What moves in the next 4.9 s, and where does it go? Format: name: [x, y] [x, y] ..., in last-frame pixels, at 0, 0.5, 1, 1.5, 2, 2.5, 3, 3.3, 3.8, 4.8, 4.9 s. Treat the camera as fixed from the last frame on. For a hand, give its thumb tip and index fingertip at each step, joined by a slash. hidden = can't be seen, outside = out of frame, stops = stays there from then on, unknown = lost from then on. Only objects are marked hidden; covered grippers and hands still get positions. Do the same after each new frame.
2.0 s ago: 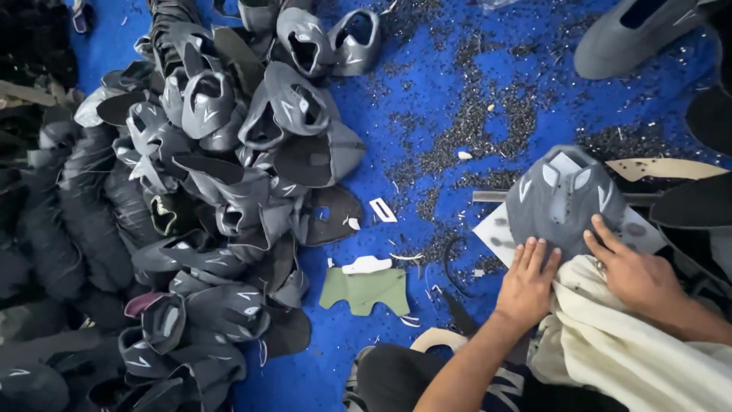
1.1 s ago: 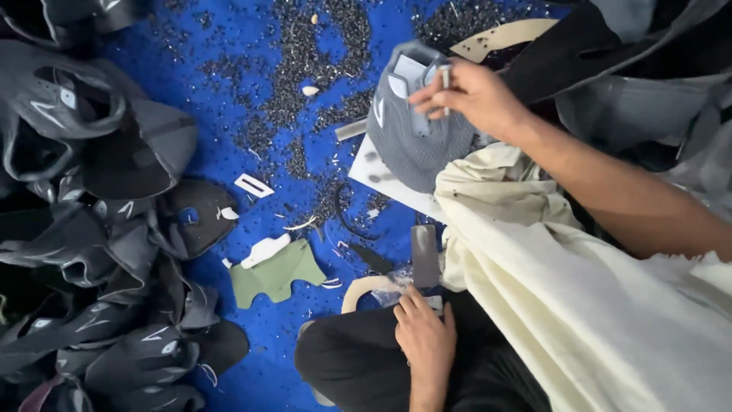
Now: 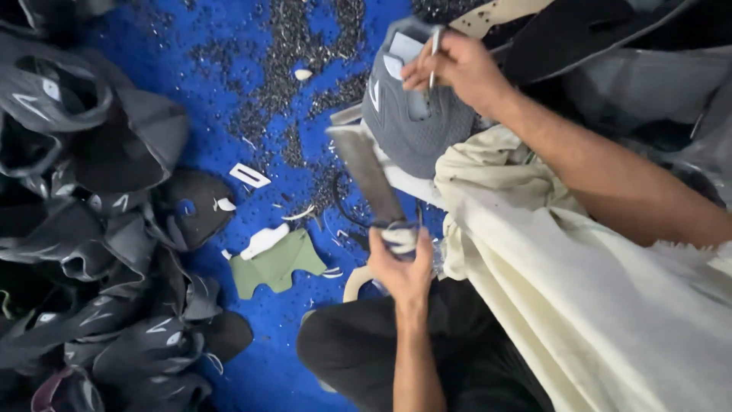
flat metal bar with cloth-wrapped handle: [389, 217] [427, 178] [426, 173] [399, 213] [373, 338] [378, 215] [397, 201] [344, 249] [367, 223] [386, 202] [334, 275]
thin metal hole punch: [435, 57] [430, 64] [426, 72] [422, 79] [427, 35] [405, 68] [395, 125] [398, 66] [396, 60] [405, 28] [397, 35]
left hand: [427, 229]/[402, 226] [451, 205]/[426, 200] [448, 192]/[420, 188] [435, 191]/[408, 185] [432, 271]/[385, 257] [419, 224]/[394, 222] [415, 216]/[391, 217] [414, 239]/[384, 238] [415, 223]/[388, 225] [419, 206]/[398, 206] [411, 240]/[373, 236]
right hand: [427, 61]/[424, 65] [436, 110]/[422, 99] [430, 91]/[417, 84] [428, 75]/[410, 74] [424, 42]/[416, 41] [397, 71]/[392, 73] [395, 125]/[382, 120] [389, 73]/[384, 80] [391, 67]/[387, 72] [397, 27]/[393, 34] [390, 33]/[388, 38]

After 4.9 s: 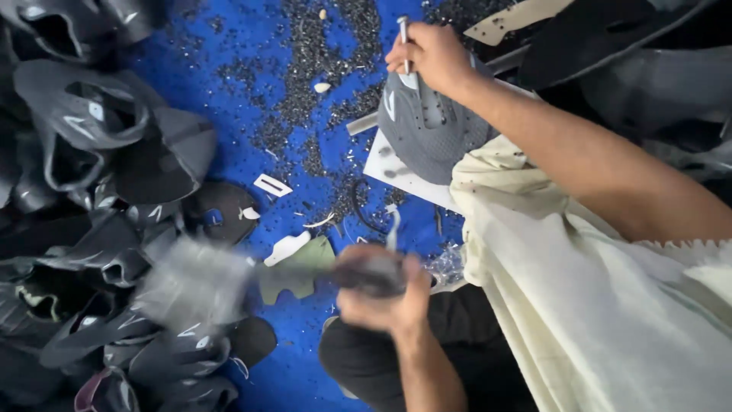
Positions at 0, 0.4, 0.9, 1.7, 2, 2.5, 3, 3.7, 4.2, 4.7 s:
flat metal bar with cloth-wrapped handle: [337, 275] [410, 178] [340, 322] [449, 290] [449, 290] [449, 290] [449, 290] [449, 290] [442, 269] [419, 258]
thin metal hole punch: [405, 46] [413, 67] [405, 79] [487, 112] [697, 48] hidden hidden [484, 162] [436, 94] [430, 98]
gray shoe upper with white markings: [430, 112] [430, 112] [430, 112] [430, 112] [456, 92] hidden hidden hidden hidden hidden
gray shoe upper with white markings: [618, 25] [618, 25] [618, 25] [618, 25] [618, 25] [394, 152] [400, 81] [427, 105] [431, 114] [431, 105]
left hand: [413, 241]/[378, 239] [439, 192]/[415, 186] [417, 269]/[378, 265] [418, 235]/[386, 223] [426, 97]/[390, 91] [440, 231]/[398, 172] [343, 92]/[338, 75] [437, 190]/[446, 158] [472, 293]/[423, 258] [456, 292]/[399, 245]
right hand: [398, 44]/[396, 50] [411, 74]/[411, 77] [401, 84]/[398, 88] [480, 132]/[466, 130] [720, 47]/[673, 22] [454, 205]/[429, 201] [408, 71]/[406, 37] [502, 158]/[462, 140] [429, 102]/[428, 100] [429, 105]/[426, 108]

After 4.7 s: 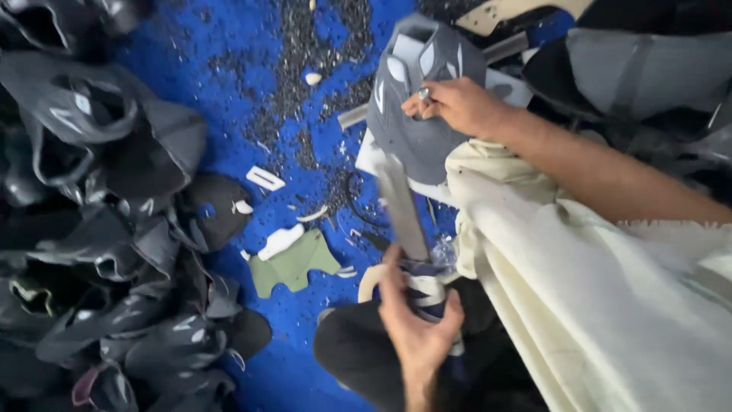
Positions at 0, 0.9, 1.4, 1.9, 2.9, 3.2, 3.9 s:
flat metal bar with cloth-wrapped handle: [416, 261] [368, 378] [353, 336] [359, 254] [424, 190] [343, 286] [351, 236]
thin metal hole punch: [424, 96] [430, 75] [429, 63] [427, 44] [443, 32] [399, 105] [395, 66]
left hand: [455, 295]/[395, 248] [431, 323]/[385, 307] [422, 259]/[383, 255] [435, 228]/[397, 225] [454, 206]/[429, 199] [413, 261]/[378, 260] [409, 222]/[378, 222]
right hand: [423, 103]/[420, 106] [426, 79]/[421, 82] [419, 66]/[413, 70] [419, 50]/[420, 53] [432, 35]/[432, 42] [389, 93]/[387, 95] [385, 90]/[384, 97]

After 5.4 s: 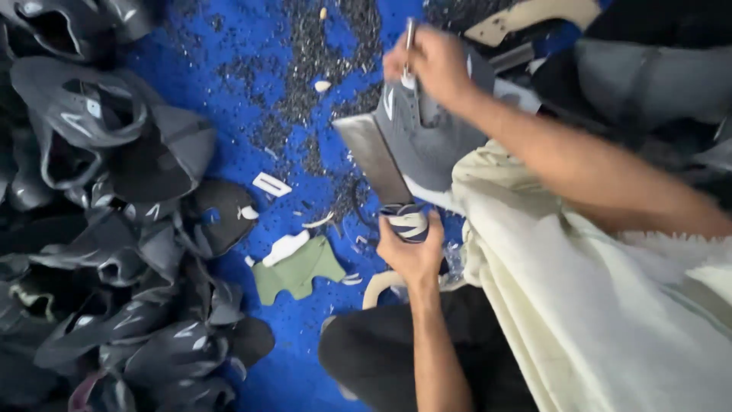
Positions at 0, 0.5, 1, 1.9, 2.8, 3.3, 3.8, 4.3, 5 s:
flat metal bar with cloth-wrapped handle: [396, 204] [406, 172] [444, 269] [444, 269] [444, 269] [445, 271] [434, 274] [443, 204] [395, 339]
thin metal hole punch: [408, 48] [411, 43] [430, 99] [466, 205] [486, 160] [454, 92] [435, 110] [433, 114] [429, 119]
gray shoe upper with white markings: [432, 117] [432, 117] [465, 78] hidden hidden hidden hidden hidden hidden
gray shoe upper with white markings: [646, 74] [646, 74] [724, 0] [398, 165] [427, 116] [429, 122] [427, 119] [417, 124] [417, 124]
left hand: [431, 206]/[405, 206] [434, 196]/[412, 189] [410, 151]/[370, 142] [384, 189]/[380, 180] [428, 193]/[435, 162] [466, 274]/[430, 242] [462, 297]/[411, 258] [465, 231]/[438, 225] [433, 278]/[397, 275]
right hand: [398, 50]/[396, 55] [407, 46]/[397, 43] outside [470, 218]/[457, 210] [492, 159]/[462, 135] [447, 110]/[439, 104] [433, 114]/[429, 116] [445, 127]/[432, 124] [432, 117]/[422, 121]

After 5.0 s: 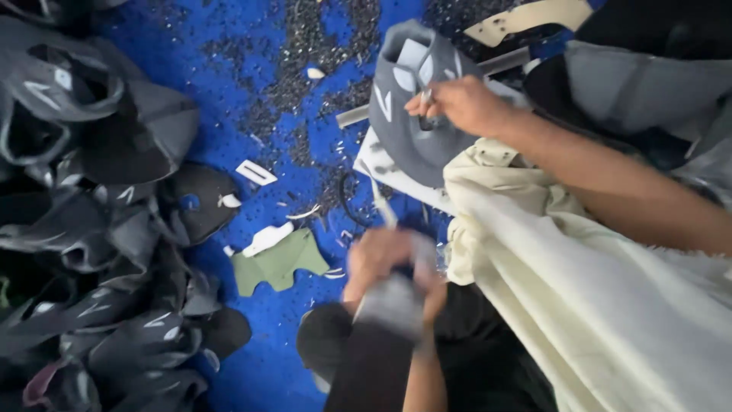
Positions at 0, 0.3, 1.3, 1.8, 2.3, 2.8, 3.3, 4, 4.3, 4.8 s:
flat metal bar with cloth-wrapped handle: [383, 332] [396, 229] [392, 264] [364, 340] [380, 242] [409, 206] [384, 292] [402, 190] [384, 302] [350, 373]
thin metal hole punch: [426, 102] [434, 61] [426, 87] [421, 41] [404, 84] [405, 87] [405, 90] [408, 73] [408, 76] [408, 42]
left hand: [431, 269]/[392, 266] [434, 237]/[408, 230] [440, 219]/[410, 210] [427, 236]/[394, 232] [426, 252]/[396, 250] [429, 222]/[405, 222] [427, 236]/[395, 237] [430, 205]/[405, 204] [427, 226]/[393, 221] [419, 288]/[364, 274]
right hand: [429, 100]/[418, 103] [426, 61]/[422, 69] [426, 83]/[414, 80] [419, 46]/[413, 50] [403, 84]/[397, 88] [410, 123]/[400, 120] [404, 98]/[399, 101] [400, 77]/[393, 78] [402, 79]/[392, 78] [395, 45]/[393, 49]

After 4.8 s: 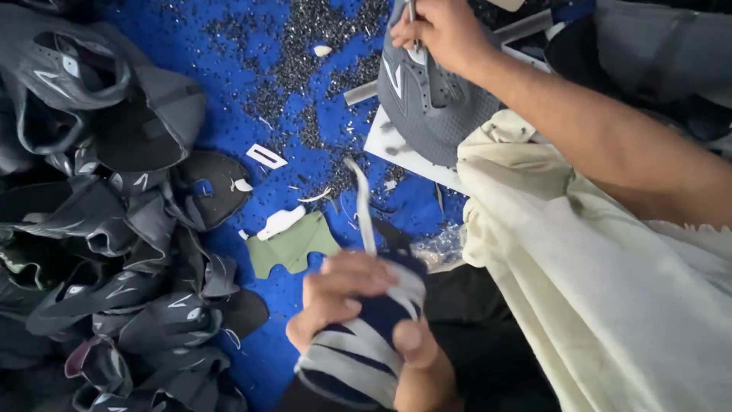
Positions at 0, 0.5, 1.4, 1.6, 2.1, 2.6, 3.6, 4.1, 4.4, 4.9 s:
flat metal bar with cloth-wrapped handle: [355, 360] [450, 271] [450, 271] [450, 271] [450, 271] [450, 271] [334, 331] [415, 215] [390, 335] [376, 326]
thin metal hole punch: [413, 23] [504, 10] [473, 157] [514, 60] hidden hidden [444, 87] [443, 41] [441, 72] [437, 37]
gray shoe upper with white markings: [661, 44] [661, 44] [400, 86] [404, 86] [442, 88] [440, 88] [434, 83] [425, 87] stops
left hand: [420, 277]/[365, 264] [440, 292]/[424, 283] [375, 117]/[347, 101] [363, 119]/[354, 112] [402, 136]/[409, 112] [448, 187]/[450, 152] [440, 286]/[360, 258] [454, 222]/[426, 220] [458, 275]/[406, 255] [441, 245]/[401, 247]
right hand: [400, 27]/[397, 31] [503, 26]/[493, 31] [483, 168]/[464, 150] [477, 94]/[493, 49] [501, 91]/[471, 72] [495, 114]/[475, 98] [443, 88]/[422, 81] [438, 40]/[435, 46] [438, 80]/[423, 76] [429, 52]/[422, 53]

